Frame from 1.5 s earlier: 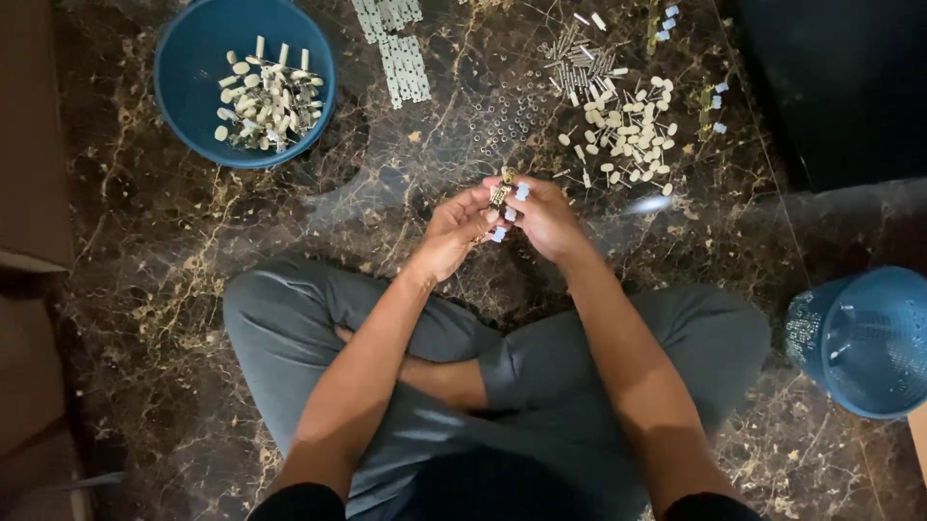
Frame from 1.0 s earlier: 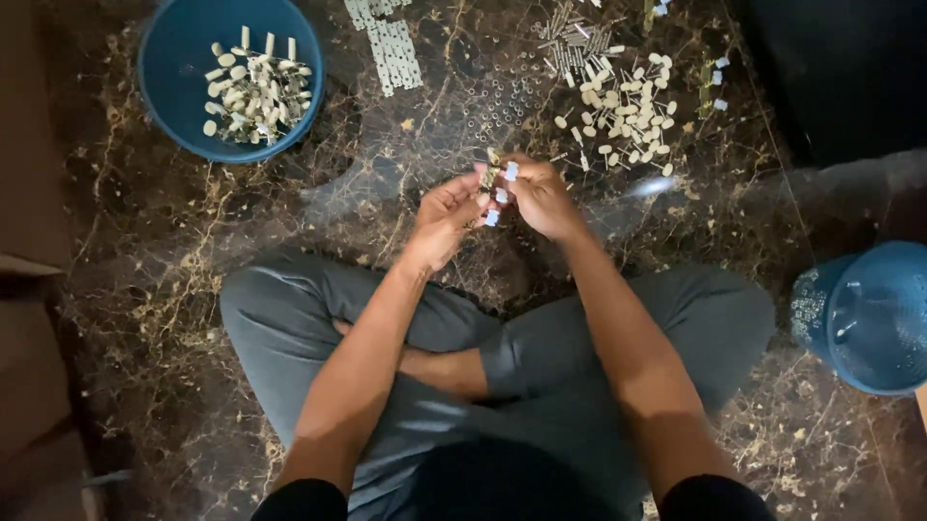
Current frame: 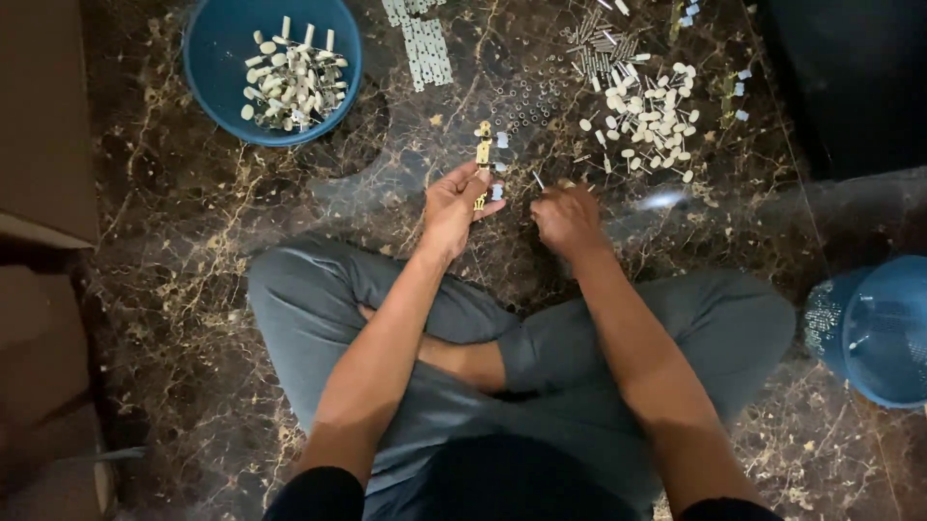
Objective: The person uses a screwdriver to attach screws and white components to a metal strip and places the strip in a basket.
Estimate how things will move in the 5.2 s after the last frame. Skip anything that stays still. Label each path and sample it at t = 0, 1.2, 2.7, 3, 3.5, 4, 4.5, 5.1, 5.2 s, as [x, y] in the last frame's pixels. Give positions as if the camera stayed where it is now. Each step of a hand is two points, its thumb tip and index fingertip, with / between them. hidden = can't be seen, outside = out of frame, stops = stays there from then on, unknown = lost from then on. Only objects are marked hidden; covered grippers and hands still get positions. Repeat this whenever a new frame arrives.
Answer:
black-handled screwdriver: [550, 200] [550, 200] [550, 200] [553, 203] [581, 167] [554, 189] stops
brass tuner strip with three white pegs: [484, 166] [511, 182] stops
left hand: [484, 173]/[486, 164] [510, 196]/[504, 179] [507, 190]/[506, 179] [504, 189]/[504, 177] [505, 186]/[504, 175] [506, 186]/[501, 175] stops
right hand: [534, 212]/[537, 217] [524, 183]/[515, 177] [589, 191]/[589, 185] [546, 210]/[557, 188] [575, 182]/[580, 167] [553, 195]/[544, 180] [548, 197]/[543, 186] [551, 199]/[544, 187] [549, 206]/[541, 191]

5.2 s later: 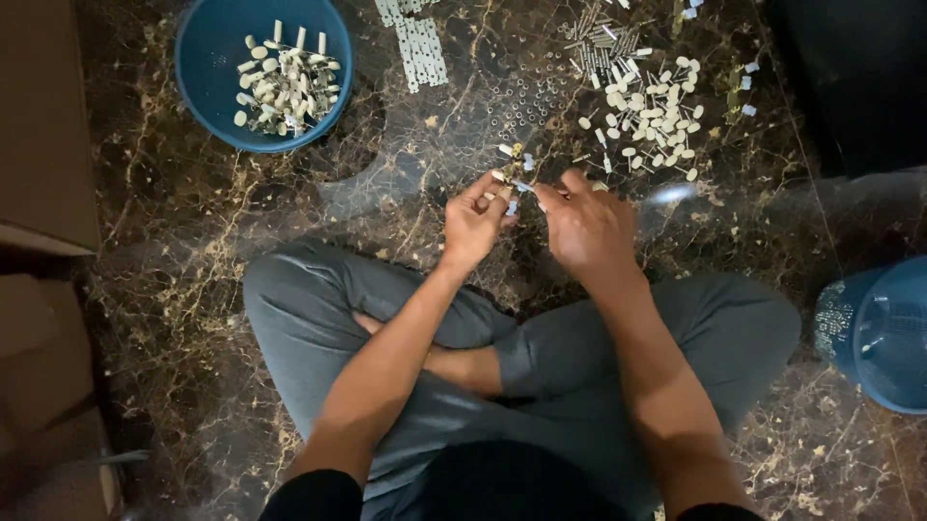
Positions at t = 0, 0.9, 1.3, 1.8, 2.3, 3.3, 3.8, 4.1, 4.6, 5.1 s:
black-handled screwdriver: [550, 195] [548, 204] [546, 198] [547, 201] [550, 197] [537, 198] [536, 198] [535, 196] [531, 195] [518, 197]
brass tuner strip with three white pegs: [507, 179] [507, 182] [503, 180] [500, 179] [499, 177] [484, 175] [485, 177] [485, 176] [482, 175] [477, 172]
left hand: [504, 191]/[494, 175] [502, 195]/[490, 171] [500, 195]/[489, 171] [494, 193]/[482, 172] [497, 194]/[486, 172] [480, 191]/[466, 165] [480, 195]/[468, 166] [481, 197]/[470, 169] [479, 197]/[469, 169] [474, 191]/[462, 159]
right hand: [548, 208]/[540, 193] [542, 220]/[557, 189] [541, 211]/[548, 192] [543, 211]/[550, 191] [557, 198]/[557, 196] [535, 205]/[538, 199] [537, 201]/[534, 203] [534, 196]/[531, 204] [529, 195]/[526, 191] [524, 197]/[518, 201]

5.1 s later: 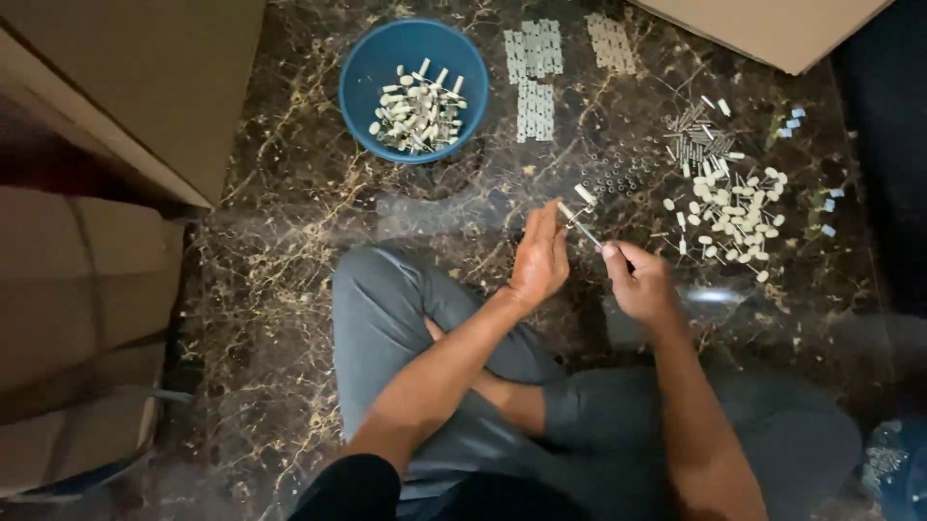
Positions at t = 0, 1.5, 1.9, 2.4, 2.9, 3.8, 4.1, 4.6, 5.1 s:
left hand: [564, 234]/[562, 204] [565, 235]/[568, 201] [567, 233]/[571, 201] [569, 217]/[575, 184] [557, 221]/[562, 193] [552, 223]/[559, 193] [555, 221]/[558, 189] [551, 220]/[562, 187] [548, 225]/[557, 192]
right hand: [608, 251]/[600, 253] [598, 256]/[594, 240] [600, 254]/[594, 241] [598, 238]/[596, 224] [593, 246]/[589, 238] [593, 249]/[585, 238] [578, 252]/[587, 230] [583, 248]/[581, 233] [587, 251]/[583, 238]

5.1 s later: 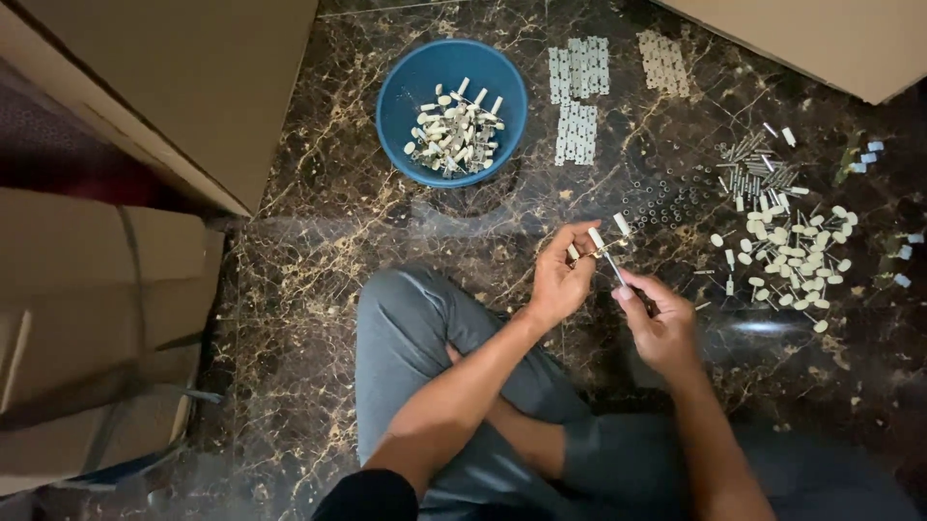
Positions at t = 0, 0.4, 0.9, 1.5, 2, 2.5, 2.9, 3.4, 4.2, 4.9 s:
black-handled screwdriver: [626, 287] [625, 285] [636, 282] [636, 308] [624, 312] stops
brass tuner strip with three white pegs: [600, 247] [599, 245] [600, 243] [586, 222] [579, 224] [519, 154] [470, 127] stops
left hand: [583, 258]/[595, 226] [584, 258]/[597, 225] [588, 259]/[596, 221] [574, 235]/[581, 208] [561, 226]/[580, 212] [522, 198]/[530, 184] [478, 203]/[499, 192] [500, 205]/[522, 210] [546, 215]/[557, 224] [555, 213]/[567, 223]
right hand: [623, 291]/[620, 276] [621, 294]/[617, 277] [639, 285]/[630, 270] [621, 312]/[635, 300] [620, 267]/[624, 250] [519, 148]/[511, 145] [468, 131]/[470, 135] [620, 138]/[614, 136] [907, 282]/[907, 271] [901, 272]/[898, 270]

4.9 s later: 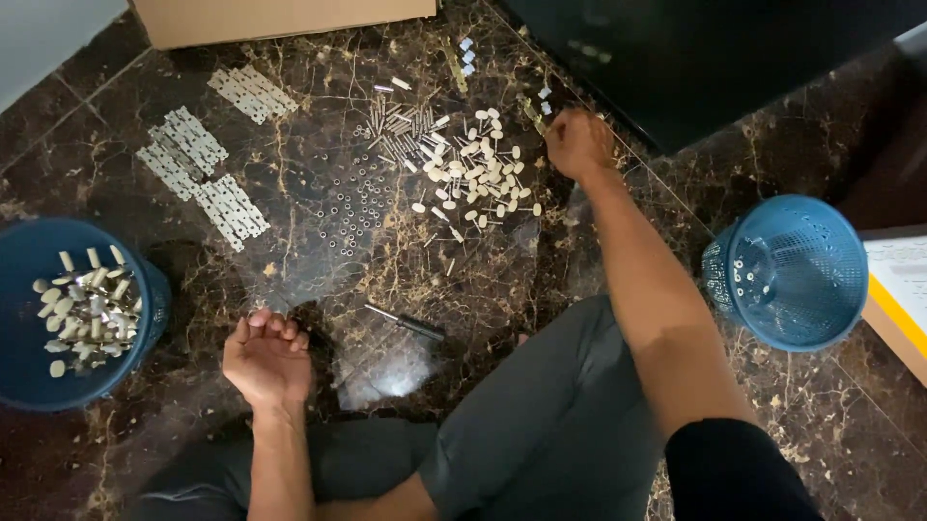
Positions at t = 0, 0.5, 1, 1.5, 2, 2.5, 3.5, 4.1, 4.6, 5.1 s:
brass strip without pegs: [535, 119] [478, 119] [317, 302] [341, 308] [335, 302] [334, 299] [317, 306] stops
small white plastic component: [558, 132] [558, 132] [558, 132] [558, 132] [555, 129] [504, 168] [341, 291] [323, 309] stops
left hand: [239, 322]/[261, 319] [296, 307]/[316, 291] [337, 309]/[343, 293] [348, 310]/[343, 290] [346, 319]/[348, 298] [332, 305]/[348, 301] [316, 317]/[327, 303] [323, 321]/[334, 312] stops
right hand: [552, 130]/[551, 129] [498, 146]/[494, 145] [359, 327]/[347, 321] [574, 140]/[567, 133] [563, 127]/[558, 117] [555, 135]/[568, 123] [332, 300]/[326, 286] [321, 315]/[312, 309] stops

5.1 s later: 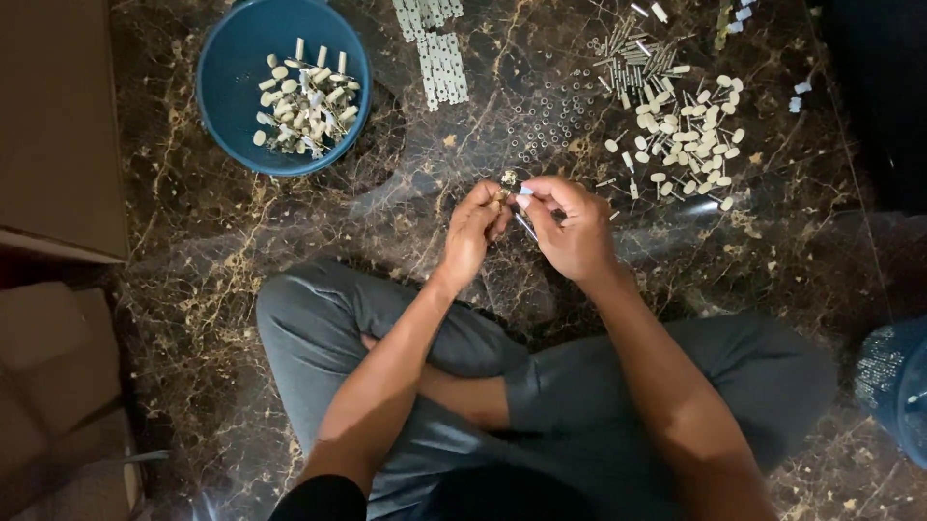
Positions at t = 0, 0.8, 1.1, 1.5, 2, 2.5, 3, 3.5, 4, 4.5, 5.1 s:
brass strip without pegs: [505, 190] [497, 206] [482, 197] [484, 198] [472, 198] [469, 196] [474, 198] [479, 199] [469, 197] [473, 196] [479, 191]
small white plastic component: [524, 191] [513, 215] [506, 212] [509, 206] [493, 205] [495, 210] [503, 209] [504, 212] [498, 207] [506, 199] [493, 205]
left hand: [496, 205]/[513, 202] [494, 202]/[510, 230] [478, 199]/[493, 226] [478, 193]/[495, 231] [472, 199]/[482, 230] [468, 198]/[480, 228] [471, 196]/[489, 231] [481, 194]/[496, 228] [467, 199]/[479, 230] [470, 201]/[483, 229] [475, 193]/[496, 225]
right hand: [525, 196]/[524, 186] [510, 217]/[506, 213] [510, 218]/[507, 212] [514, 203]/[504, 228] [502, 214]/[508, 220] [501, 212]/[506, 210] [519, 200]/[517, 207] [513, 201]/[510, 195] [505, 208]/[511, 209] [500, 206]/[505, 194] [561, 155]/[560, 161]

